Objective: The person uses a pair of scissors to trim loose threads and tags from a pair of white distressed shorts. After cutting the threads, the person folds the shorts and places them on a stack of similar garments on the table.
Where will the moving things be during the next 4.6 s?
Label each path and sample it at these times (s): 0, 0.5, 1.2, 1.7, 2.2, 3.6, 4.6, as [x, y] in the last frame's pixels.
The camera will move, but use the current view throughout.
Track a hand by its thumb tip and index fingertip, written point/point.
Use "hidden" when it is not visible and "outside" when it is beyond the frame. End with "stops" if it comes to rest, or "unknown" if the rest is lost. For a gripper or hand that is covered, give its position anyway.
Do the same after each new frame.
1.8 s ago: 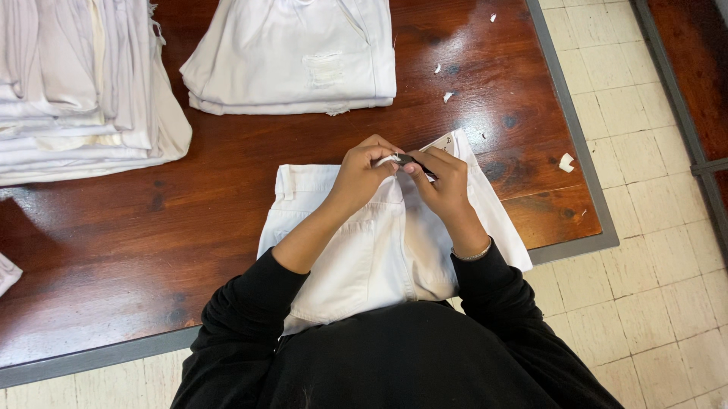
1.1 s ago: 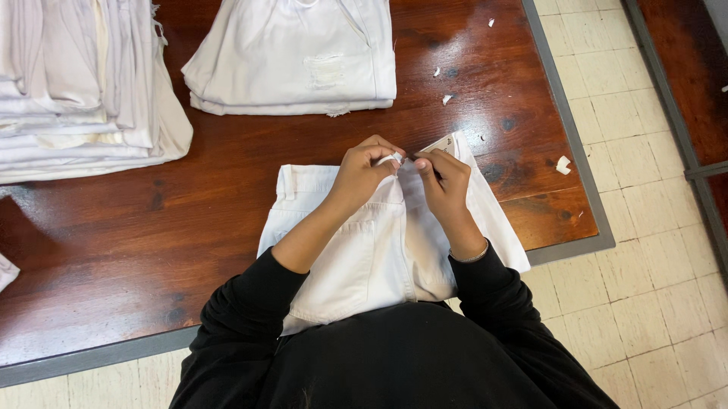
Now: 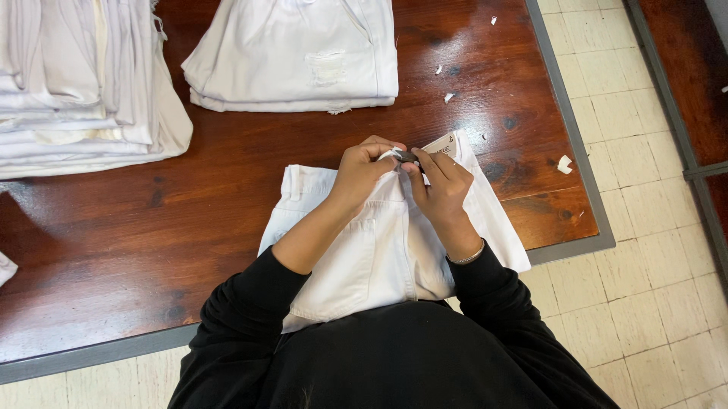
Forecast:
blue-handled thread snips: [411, 159] [416, 159] [422, 166] [417, 174] [427, 176] [417, 173] [400, 166]
left hand: [399, 162]/[407, 157] [400, 162]/[407, 156] [384, 155]/[395, 151] [390, 164]/[395, 155] [390, 167]/[391, 160] [408, 172]/[401, 165] [383, 162]/[386, 166]
right hand: [406, 161]/[414, 150] [412, 159]/[417, 152] [402, 161]/[403, 149] [392, 176]/[405, 154] [419, 162]/[414, 163] [407, 162]/[407, 167] [400, 166]/[399, 161]

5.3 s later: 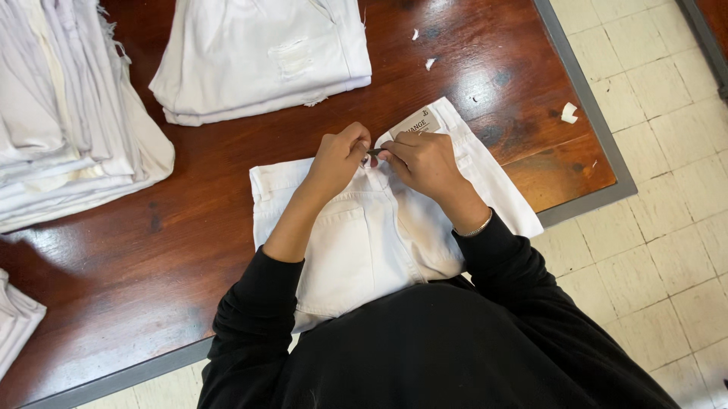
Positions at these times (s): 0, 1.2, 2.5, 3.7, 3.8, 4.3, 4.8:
white denim shorts with brand patch: [384, 216] [388, 215] [388, 211] [373, 225] [378, 231] [370, 230] [368, 233]
blue-handled thread snips: [383, 153] [442, 113] [509, 92] [463, 172] [464, 183] [436, 188] [457, 158]
left hand: [364, 144]/[370, 145] [367, 132]/[363, 135] [375, 140]/[369, 127] [418, 164]/[413, 156] [425, 172]/[419, 164] [409, 162]/[408, 157] [422, 178]/[427, 177]
right hand: [381, 149]/[385, 149] [426, 119]/[421, 111] [489, 80]/[489, 79] [436, 149]/[439, 164] [441, 157]/[442, 167] [416, 170]/[417, 171] [430, 157]/[426, 162]

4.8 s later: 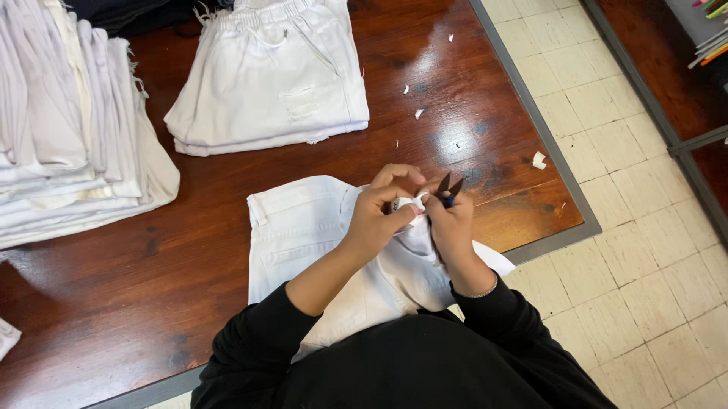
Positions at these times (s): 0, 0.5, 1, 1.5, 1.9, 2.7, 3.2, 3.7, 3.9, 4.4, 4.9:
blue-handled thread snips: [447, 193] [443, 210] [429, 208] [443, 211] [444, 212] [435, 213] [454, 197] [431, 191] [439, 189] [426, 196] [424, 199]
left hand: [417, 208]/[421, 208] [413, 200]/[415, 199] [411, 202]/[412, 206] [415, 203]/[415, 206] [416, 202]/[416, 203] [422, 201]/[414, 202] [414, 199]/[415, 198] [412, 192]/[412, 191] [409, 192]/[414, 190] [411, 196]/[417, 198] [415, 199]/[416, 203]
right hand: [423, 191]/[420, 196] [412, 190]/[413, 185] [415, 202]/[418, 201] [411, 202]/[418, 199] [415, 202]/[425, 198] [411, 200]/[416, 199] [428, 194]/[438, 194] [430, 196]/[423, 176] [435, 192]/[430, 173] [424, 197]/[419, 184] [422, 201]/[420, 196]

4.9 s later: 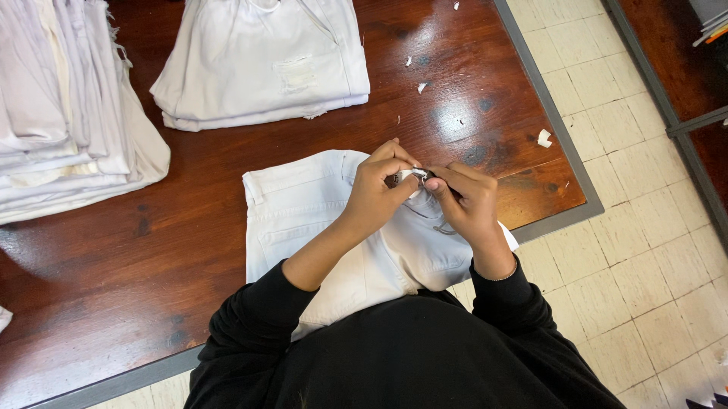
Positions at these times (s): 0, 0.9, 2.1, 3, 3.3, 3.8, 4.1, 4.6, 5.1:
white denim shorts with brand patch: [370, 234] [368, 235] [374, 231] [376, 218] stops
blue-handled thread snips: [428, 175] [458, 145] [437, 164] [480, 121] [466, 130] [417, 185] [414, 206] [406, 206] [413, 199]
left hand: [418, 176]/[419, 180] [412, 172]/[417, 172] [388, 166]/[407, 142] [338, 152]/[329, 153] [357, 137]/[351, 141] [386, 209]/[383, 207] [387, 197]/[383, 206] [388, 197]/[382, 205] [385, 205]/[379, 210]
right hand: [426, 177]/[423, 172] [446, 150]/[453, 148] [412, 159]/[425, 159] [467, 115]/[473, 120] [460, 127]/[456, 124] [411, 181]/[410, 184] [411, 210]/[412, 203] [405, 205]/[406, 204] [413, 198]/[414, 199]

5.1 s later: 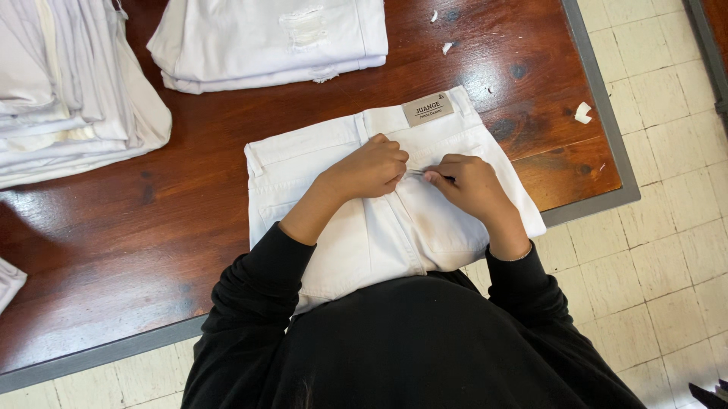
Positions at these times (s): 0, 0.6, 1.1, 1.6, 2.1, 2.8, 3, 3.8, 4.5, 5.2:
blue-handled thread snips: [428, 174] [408, 184] [434, 155] [504, 85] [385, 156] [360, 168] [356, 172] [363, 184] [356, 192] [362, 190]
left hand: [397, 178]/[390, 183] [398, 177]/[390, 181] [415, 160]/[408, 162] [386, 135]/[357, 140] [336, 205]/[333, 191] [356, 204]/[352, 195] [347, 204]/[352, 199] [340, 197]/[340, 200] [342, 194]/[343, 197] [342, 204]/[346, 193]
right hand: [427, 172]/[429, 173] [409, 186]/[410, 183] [417, 160]/[415, 167] [495, 85]/[489, 70] [370, 159]/[361, 159] [353, 164]/[356, 173] [353, 164]/[366, 183] [361, 182]/[362, 181] [358, 189]/[366, 189] [362, 191]/[363, 187]

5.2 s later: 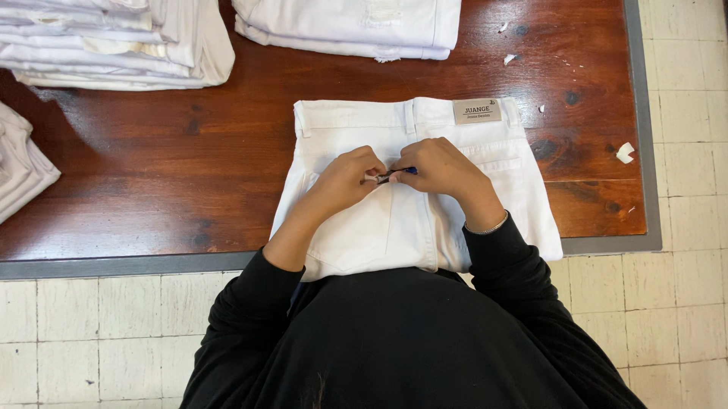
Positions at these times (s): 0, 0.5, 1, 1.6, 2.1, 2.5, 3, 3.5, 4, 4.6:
blue-handled thread snips: [396, 174] [397, 174] [393, 174] [392, 173] [397, 161] [386, 167] [312, 164] [318, 163] [361, 136] [359, 135]
left hand: [374, 183]/[380, 173] [374, 182]/[383, 176] [379, 175]/[379, 178] [378, 169]/[376, 175] [302, 163]/[301, 166] [299, 166]/[298, 169] [292, 159]/[293, 164] [289, 153]/[290, 160] [307, 138]/[305, 144] [243, 209]/[245, 215]
right hand: [396, 174]/[397, 172] [395, 175]/[398, 174] [394, 172]/[398, 172] [389, 173]/[400, 174] [387, 165]/[389, 157] [379, 173]/[381, 163] [315, 164]/[319, 164] [321, 158]/[323, 163] [364, 133]/[363, 146] [362, 132]/[363, 146]

